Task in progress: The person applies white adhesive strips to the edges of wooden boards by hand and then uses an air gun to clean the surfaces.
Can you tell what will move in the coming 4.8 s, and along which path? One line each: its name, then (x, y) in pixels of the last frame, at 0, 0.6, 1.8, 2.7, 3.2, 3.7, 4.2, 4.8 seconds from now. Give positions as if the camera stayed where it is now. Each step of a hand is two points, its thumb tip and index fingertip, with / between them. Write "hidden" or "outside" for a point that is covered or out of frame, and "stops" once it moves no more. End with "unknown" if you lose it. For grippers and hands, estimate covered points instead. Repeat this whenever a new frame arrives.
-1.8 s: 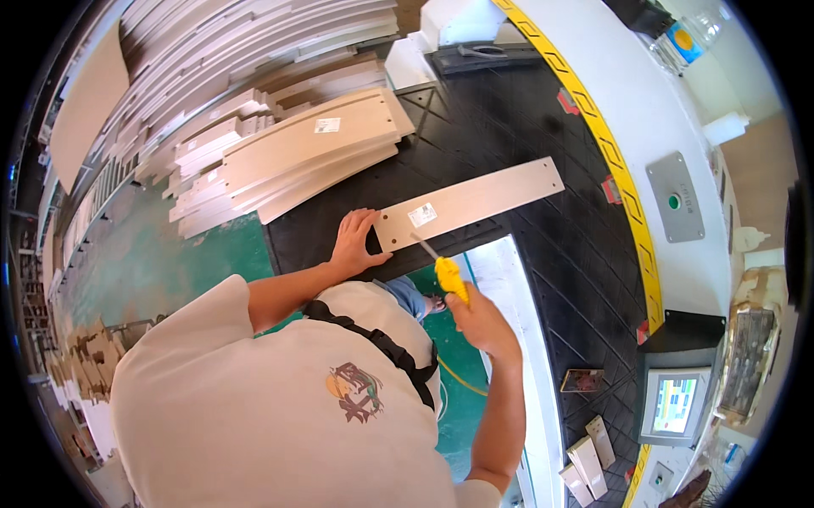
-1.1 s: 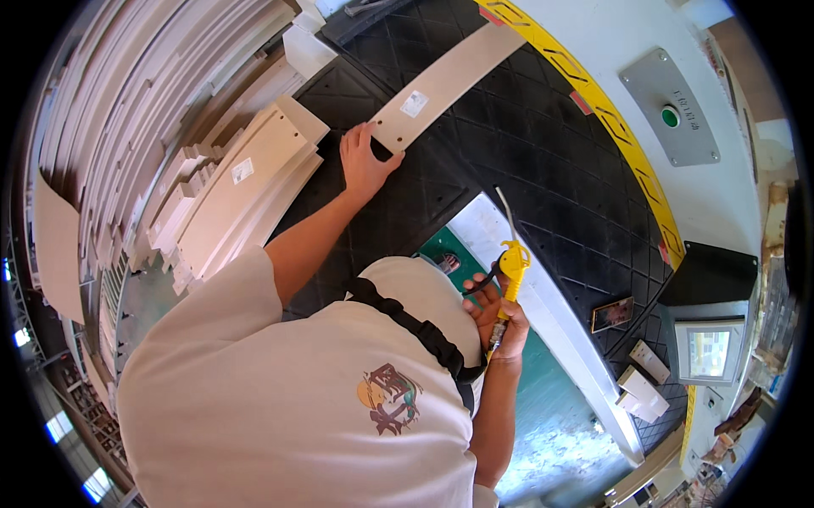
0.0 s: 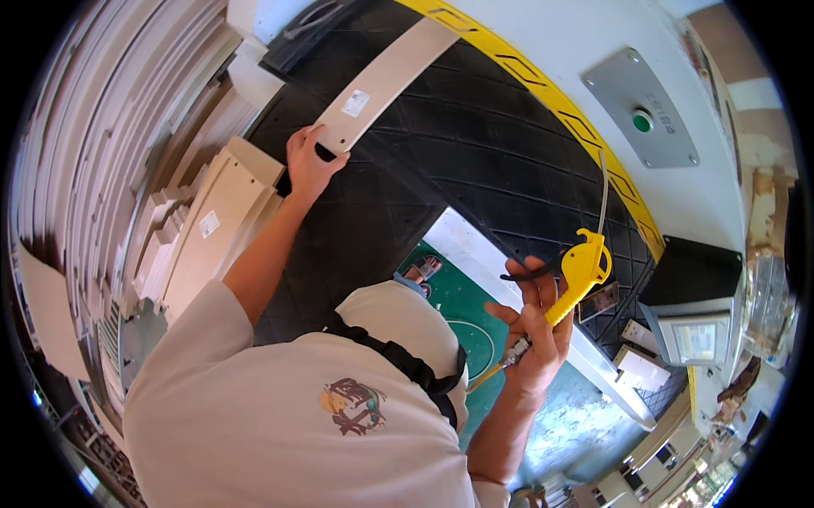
long narrow wooden board with white label: (385, 76) (390, 77) (402, 92) stops
yellow air blow gun: (584, 268) (601, 247) (458, 401) (461, 427) (474, 400) (450, 375) (443, 378) (483, 398)
left hand: (342, 153)/(324, 125) (339, 153)/(322, 127) (403, 157)/(392, 131) (513, 254)/(509, 252) (571, 271)/(565, 266) (581, 291)/(577, 277) (589, 280)/(579, 273) (584, 290)/(580, 282)
right hand: (531, 308)/(551, 260) (541, 290)/(568, 237) (447, 418)/(455, 401) (451, 434)/(453, 428) (457, 409)/(460, 403) (436, 391)/(440, 378) (432, 390)/(434, 377) (465, 400)/(469, 387)

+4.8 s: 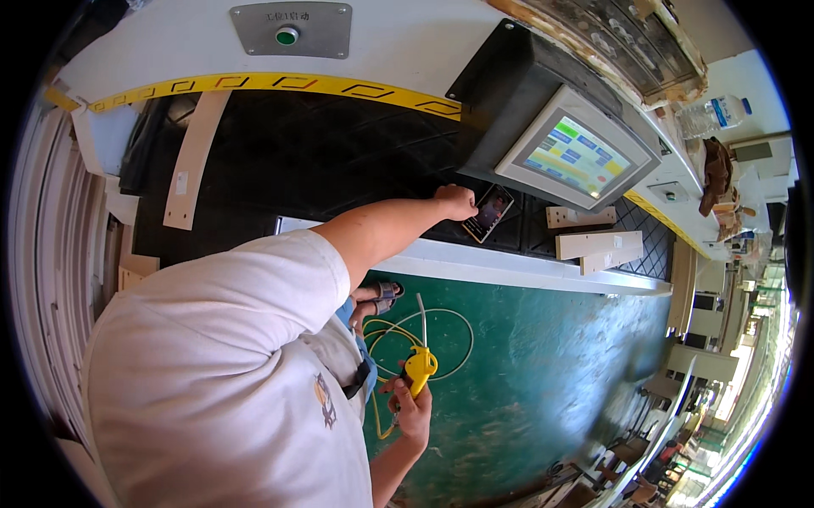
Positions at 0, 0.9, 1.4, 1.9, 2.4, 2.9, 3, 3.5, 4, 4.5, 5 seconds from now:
long narrow wooden board with white label: (193, 152) (193, 152) (194, 136) (196, 145) (195, 148) (199, 141) (200, 139) (246, 146) (242, 162) stops
yellow air blow gun: (420, 367) (447, 374) (396, 338) (380, 361) (372, 374) (377, 360) (379, 343) (373, 287) (327, 286) (327, 279) (341, 269)
left hand: (475, 210)/(469, 206) (466, 200)/(464, 199) (210, 144)/(194, 134) (196, 161)/(177, 162) (192, 152)/(179, 155) (216, 143)/(190, 137) (219, 144)/(192, 136) (229, 173)/(230, 133) (313, 243)/(327, 193) (318, 237)/(313, 187) (317, 236)/(314, 188)
right hand: (399, 377)/(400, 364) (421, 387)/(423, 378) (403, 360)/(407, 349) (368, 386)/(367, 384) (358, 396)/(357, 388) (363, 378)/(369, 368) (362, 365)/(368, 353) (378, 308)/(347, 287) (334, 305)/(337, 302) (333, 297)/(334, 292) (339, 288)/(340, 290)

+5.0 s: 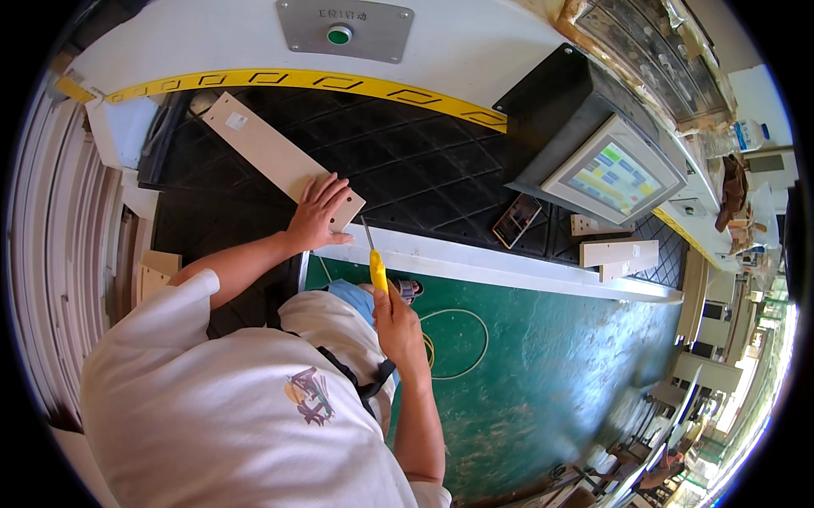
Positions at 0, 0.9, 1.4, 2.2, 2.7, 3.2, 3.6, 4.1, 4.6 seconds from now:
long narrow wooden board with white label: (277, 157) (278, 158) (249, 163) (240, 158) (216, 152) (216, 141) stops
yellow air blow gun: (378, 272) (368, 281) (377, 284) (392, 351) (370, 278) (362, 271) (361, 262) (337, 210) (360, 177)
left hand: (349, 236)/(349, 187) (345, 234)/(348, 188) (250, 240)/(250, 213) (271, 197)/(239, 176) (229, 189)/(201, 177) (228, 167)/(205, 150) stops
right hand: (376, 291)/(374, 293) (375, 298)/(376, 294) (378, 305)/(362, 287) (394, 382)/(394, 382) (362, 303)/(350, 289) (353, 294)/(343, 280) (351, 287)/(342, 274) (313, 272)/(310, 231) (316, 240)/(324, 193)

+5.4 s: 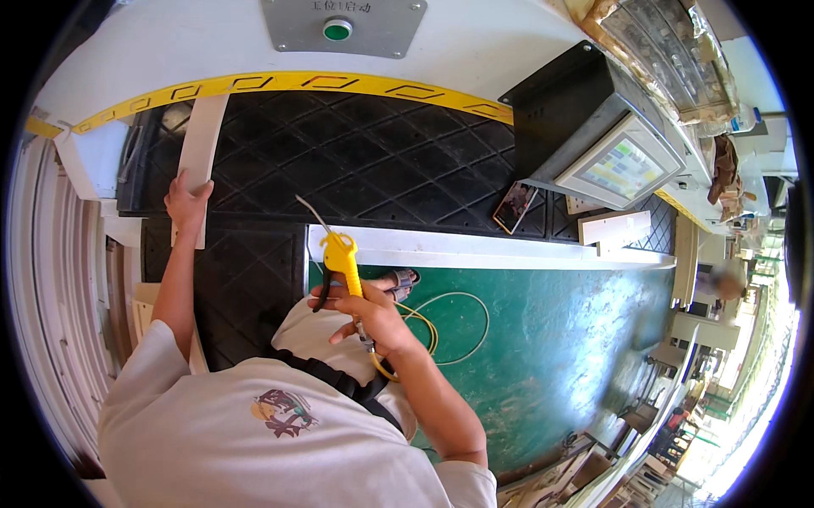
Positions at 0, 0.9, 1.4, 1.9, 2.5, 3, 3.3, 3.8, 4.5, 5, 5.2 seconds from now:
long narrow wooden board with white label: (198, 152) (193, 167) (195, 161) (195, 161) (192, 166) (195, 165) (192, 169) (195, 162) stops
yellow air blow gun: (341, 257) (281, 298) (329, 274) (439, 341) (418, 331) (422, 340) (423, 333) (380, 323) (402, 298) (464, 358) (427, 358)
left hand: (208, 183)/(185, 168) (166, 222)/(165, 221) (192, 213)/(174, 214) (188, 215)/(176, 210) (188, 215)/(186, 217) (187, 215)/(186, 215) (187, 215)/(184, 214) (208, 202)/(179, 193) (212, 173)/(184, 162) (216, 168)/(194, 148) (213, 184)/(190, 164)
right hand: (340, 301)/(325, 277) (290, 316)/(297, 313) (333, 307)/(319, 299) (425, 345)/(424, 352) (407, 332)/(409, 342) (412, 344)/(414, 352) (419, 349)/(415, 346) (385, 348)/(387, 344) (392, 324)/(399, 314) (451, 378)/(445, 366) (419, 380)/(410, 366)

